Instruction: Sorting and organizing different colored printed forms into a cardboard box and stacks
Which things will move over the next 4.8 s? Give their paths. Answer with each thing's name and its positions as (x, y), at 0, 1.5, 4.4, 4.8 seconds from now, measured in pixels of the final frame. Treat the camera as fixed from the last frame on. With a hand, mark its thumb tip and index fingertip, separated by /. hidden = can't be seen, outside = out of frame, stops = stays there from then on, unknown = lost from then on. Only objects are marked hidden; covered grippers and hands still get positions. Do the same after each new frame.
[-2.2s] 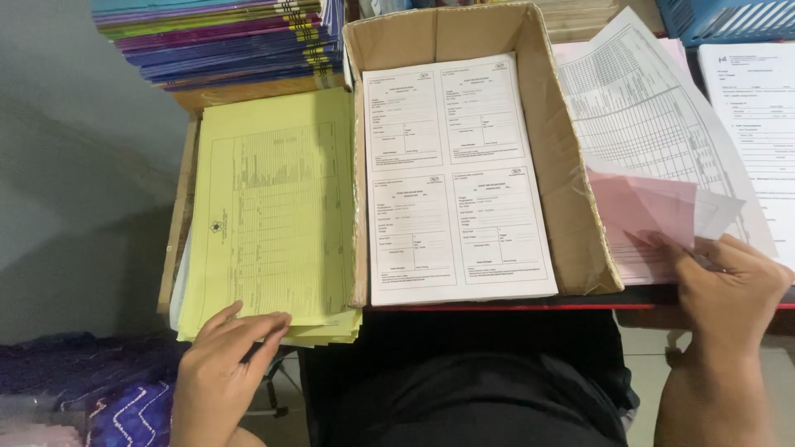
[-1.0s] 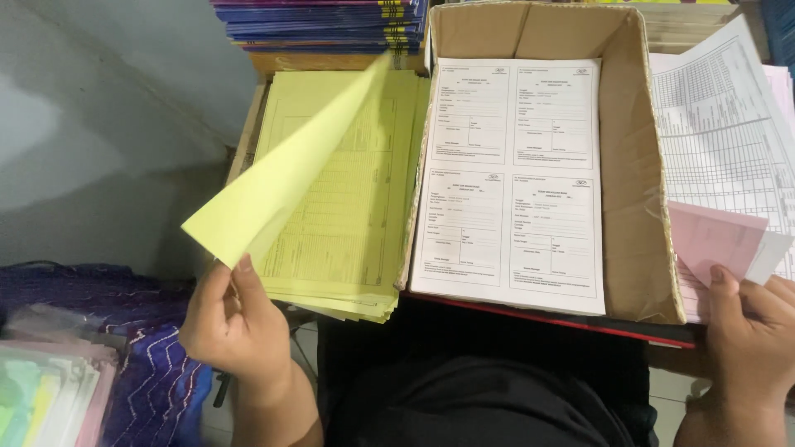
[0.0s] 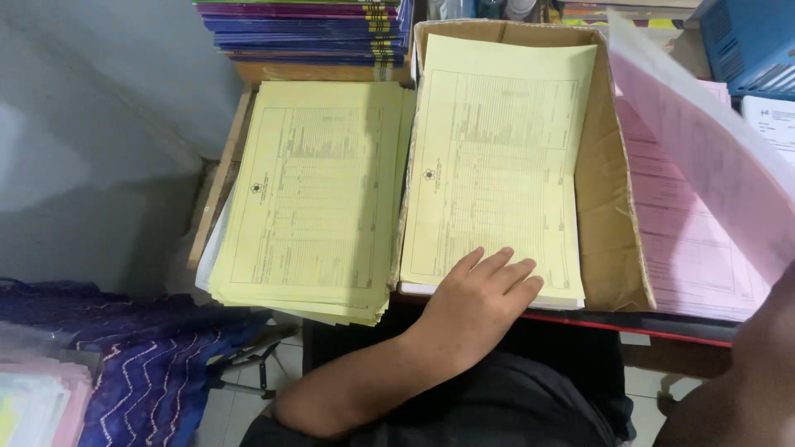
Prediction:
white form with dense table: (708, 106) (492, 188) stops
white form with black title box: (773, 124) (773, 124) hidden outside
left hand: (516, 297)/(534, 283) (406, 357)/(407, 348) (302, 302)/(301, 287) (305, 304)/(305, 287)
right hand: (779, 271)/(772, 261) (484, 318)/(473, 275) unknown

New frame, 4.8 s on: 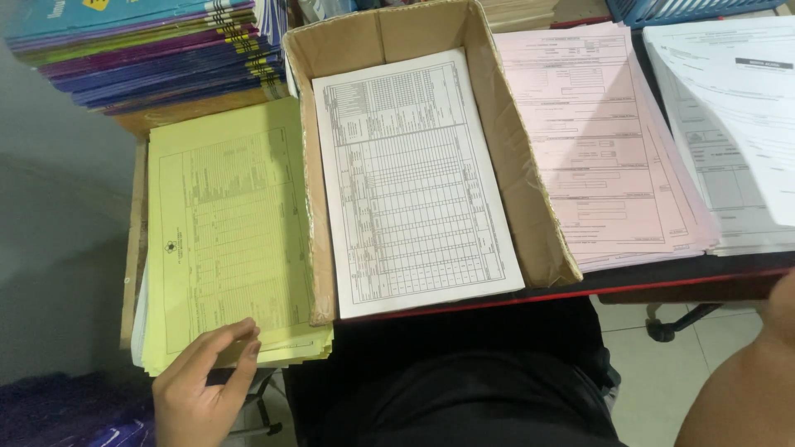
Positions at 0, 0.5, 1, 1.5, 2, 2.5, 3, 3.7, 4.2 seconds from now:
yellow form with round emblem: (230, 230) (230, 230) (230, 230) (230, 230) (232, 225) (227, 223) (237, 217) (244, 223) (314, 218)
white form with black title box: (752, 118) (604, 144) (589, 156) (592, 169) (588, 142) (578, 133) (576, 138) (571, 141) (579, 138)
pink printed form: (599, 145) (599, 145) (599, 145) (587, 224) (582, 198) (584, 198) (582, 201) (580, 205) hidden
left hand: (256, 344)/(252, 327) (263, 344)/(258, 324) (263, 342)/(259, 323) (279, 357)/(263, 328) (262, 348)/(266, 329) (256, 338)/(240, 335) (244, 322)/(235, 320) (209, 317)/(184, 318) (403, 337)/(399, 338)
right hand: outside/(784, 261) (620, 241)/(618, 261) (600, 272)/(599, 259) (631, 247)/(638, 248) (607, 214)/(621, 223) (603, 215)/(609, 227) (598, 213)/(606, 230) (591, 210)/(604, 238) (601, 222)/(597, 228)

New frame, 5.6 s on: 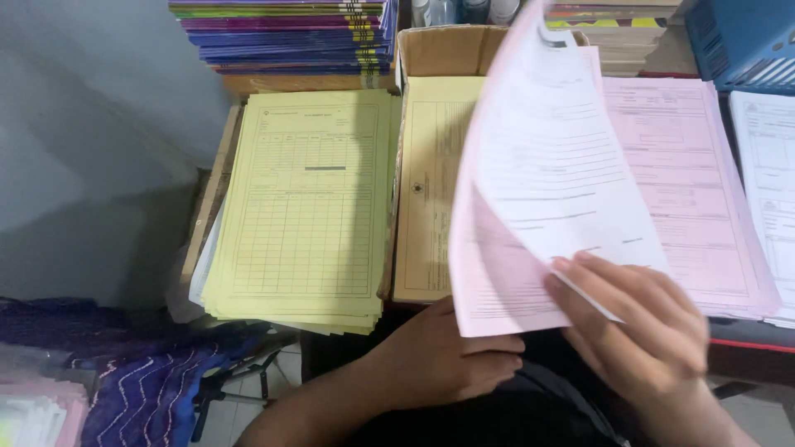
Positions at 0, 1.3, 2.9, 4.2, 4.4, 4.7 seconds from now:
white form with black title box: (559, 168) (489, 188) stops
white form with two tables: (770, 186) (770, 186) (770, 186) hidden outside (719, 171)
left hand: (509, 368)/(516, 363) (383, 349)/(364, 321) (307, 321)/(315, 299) (305, 310)/(301, 309) (309, 315)/(301, 309) (315, 318)/(311, 298)
right hand: (565, 315)/(553, 282) (587, 328)/(599, 327) unknown

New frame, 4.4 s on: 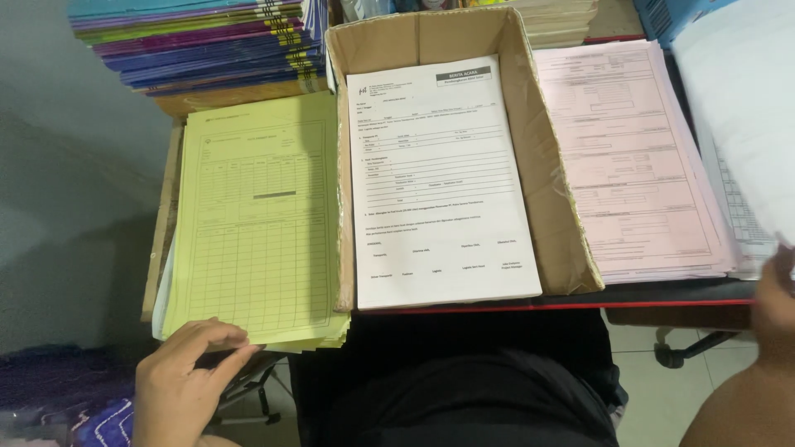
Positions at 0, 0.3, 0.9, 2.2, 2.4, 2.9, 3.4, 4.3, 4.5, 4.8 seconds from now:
yellow table form with dark bar: (256, 221) (258, 221) (253, 218) (205, 210) (249, 185) (426, 156) (429, 173) (427, 172) (428, 177) (421, 190)
white form with two tables: (752, 124) (650, 139) (632, 154) (613, 152) (611, 149) (616, 155) stops
pink printed form: (630, 159) (630, 159) (630, 159) hidden hidden (594, 218) stops
left hand: (252, 347)/(241, 343) (257, 351)/(249, 331) (253, 337)/(250, 317) (150, 302)/(133, 311) (234, 305)/(226, 302) (449, 284)/(454, 285) (453, 299)/(466, 287) (495, 286)/(445, 196) (496, 288)/(435, 202) (502, 312)/(436, 213)
right hand: (755, 250)/(774, 265) (665, 250)/(664, 258) (611, 292)/(613, 267) (593, 241)/(594, 243) (586, 240)/(589, 249) (596, 235)/(600, 237) (595, 231)/(606, 241) stops

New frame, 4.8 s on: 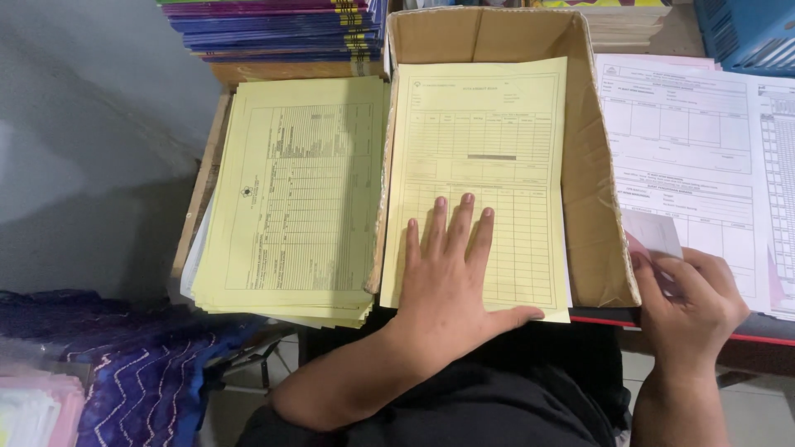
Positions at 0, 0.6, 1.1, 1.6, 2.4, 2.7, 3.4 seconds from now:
white form with two tables: (681, 178) (681, 179) (682, 176) (708, 100) (504, 186) (479, 189) (477, 180)
pink printed form: (635, 238) (637, 237) (636, 239) (714, 182) (434, 246) (400, 287) hidden
left hand: (542, 316)/(490, 209) (509, 352)/(512, 261) (497, 318)/(501, 222) (449, 405)/(460, 375) (433, 318)/(385, 226) (428, 332)/(390, 228) (389, 325)/(356, 221)
right hand: (641, 248)/(652, 261) (642, 248)/(653, 262) (646, 251)/(654, 255) (772, 261)/(791, 253) (486, 281)/(481, 266) (453, 323)/(421, 300) (626, 348)/(650, 341)

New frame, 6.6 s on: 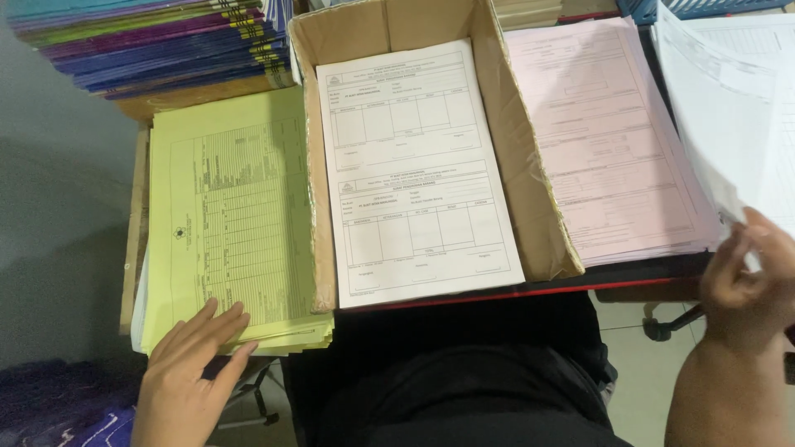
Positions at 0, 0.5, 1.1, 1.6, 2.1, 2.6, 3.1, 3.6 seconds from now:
yellow form with dense table: (231, 219) (232, 220) (236, 221) (237, 220) (218, 217) (318, 185) (429, 161) (428, 173)
white form with fine grid: (720, 118) (622, 138) (613, 143) (615, 135) (610, 131) (608, 128) (619, 126) (693, 101)
pink printed form: (602, 143) (602, 143) (596, 240) (594, 198) (588, 202) (586, 206) (587, 204) (639, 122)
left hand: (255, 350)/(248, 323) (244, 339)/(239, 316) (243, 336)/(242, 323) (245, 340)/(239, 328) (194, 311)/(180, 316) (388, 291)/(383, 295) (473, 268)/(478, 270) (475, 312)/(477, 300)
right hand: (743, 234)/(763, 230) (614, 265)/(607, 252) (630, 244)/(628, 248) (618, 208)/(622, 245) (594, 214)/(612, 225) (610, 216)/(604, 227) (611, 217)/(599, 211) (704, 179)/(686, 208)

